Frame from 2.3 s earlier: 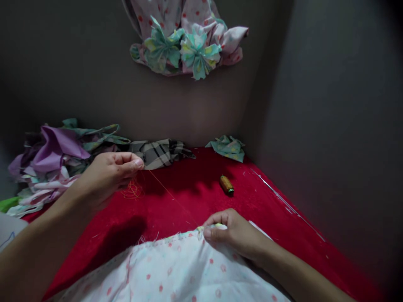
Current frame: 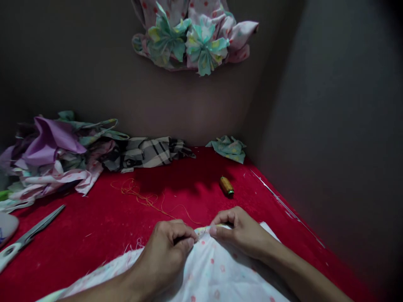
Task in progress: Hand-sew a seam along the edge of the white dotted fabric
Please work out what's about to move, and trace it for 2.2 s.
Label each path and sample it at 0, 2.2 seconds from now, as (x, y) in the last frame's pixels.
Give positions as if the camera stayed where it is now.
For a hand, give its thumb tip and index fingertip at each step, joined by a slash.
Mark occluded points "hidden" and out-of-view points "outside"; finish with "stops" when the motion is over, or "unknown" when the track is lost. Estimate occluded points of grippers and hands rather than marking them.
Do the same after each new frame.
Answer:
white fabric with pink dots: (211, 273) (197, 270)
right hand: (212, 230)/(211, 236) (203, 231)/(201, 232)

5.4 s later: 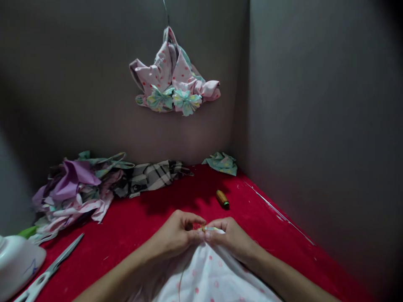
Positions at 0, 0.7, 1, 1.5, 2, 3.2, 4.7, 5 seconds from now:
white fabric with pink dots: (201, 275) (189, 266) (213, 272) (188, 269) (185, 271) (186, 269) (188, 269) (207, 281)
sewing needle with orange thread: (196, 229) (138, 237) (147, 240) (162, 203) (155, 216) (143, 212) (139, 213) (137, 231)
left hand: (202, 232)/(206, 229) (145, 174)/(141, 172) (199, 243)/(189, 252) (147, 194)/(145, 197) (135, 192)/(134, 191) (153, 193)/(153, 187) (134, 181)/(130, 176) (201, 233)/(206, 234)

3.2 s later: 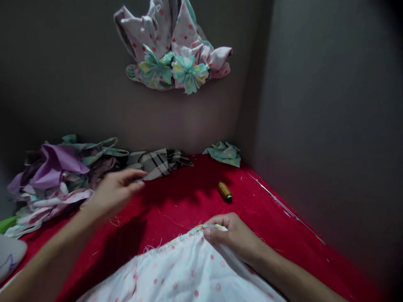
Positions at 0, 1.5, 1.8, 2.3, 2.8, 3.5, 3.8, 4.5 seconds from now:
white fabric with pink dots: (184, 270) (186, 270) (207, 284) (216, 275) (218, 271) (217, 272) (216, 272) (213, 273)
sewing needle with orange thread: (135, 206) (131, 206) (128, 227) (132, 226) (133, 230) stops
left hand: (147, 184)/(147, 177) (125, 170)/(121, 164) (202, 231)/(207, 230) (192, 218)/(195, 215) (202, 242)/(207, 250) (199, 242)/(207, 252) (199, 241)/(207, 252) (204, 236)/(210, 238)
right hand: (204, 232)/(203, 236) (209, 232)/(207, 233) (209, 232)/(206, 233) (217, 230)/(219, 234) (217, 234)/(219, 236) (216, 231)/(217, 233) (216, 232)/(217, 234) (212, 232)/(210, 236)

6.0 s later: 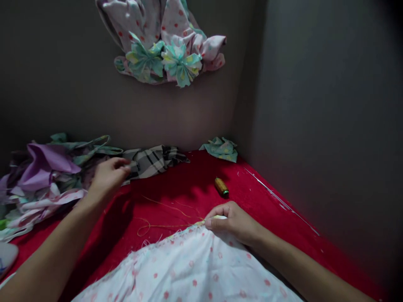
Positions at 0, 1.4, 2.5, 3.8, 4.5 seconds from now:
sewing needle with orange thread: hidden (175, 211) hidden (175, 199) (183, 212)

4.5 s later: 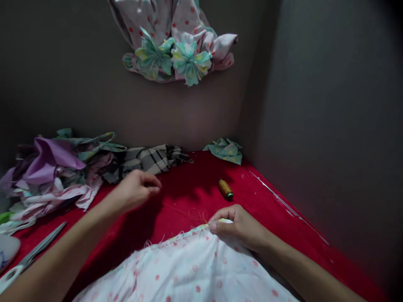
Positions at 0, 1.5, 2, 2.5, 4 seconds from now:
white fabric with pink dots: (188, 268) (192, 266) (221, 268) stops
sewing needle with orange thread: (186, 213) (153, 184) (180, 207) stops
left hand: (158, 192)/(161, 193) (110, 154)/(107, 155) (210, 236)/(213, 246) (203, 238)/(213, 250) (212, 232)/(218, 232)
right hand: (210, 226)/(210, 231) (212, 229)/(212, 229) (226, 234)/(226, 234) (222, 232)/(225, 235) (218, 230)/(215, 233)

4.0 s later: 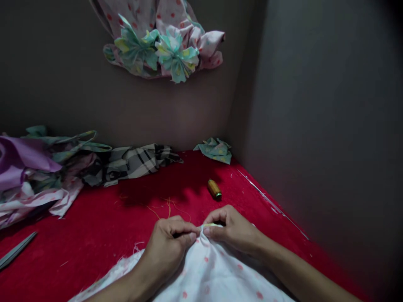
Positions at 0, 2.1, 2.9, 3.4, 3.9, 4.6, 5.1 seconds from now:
white fabric with pink dots: (205, 273) (197, 257) (180, 274) (178, 276) (191, 276) (178, 273) (176, 272)
sewing needle with orange thread: (167, 211) hidden (154, 197) (144, 218) (170, 220) (169, 210) (138, 206)
right hand: (205, 232)/(202, 236) (200, 224)/(200, 228) stops

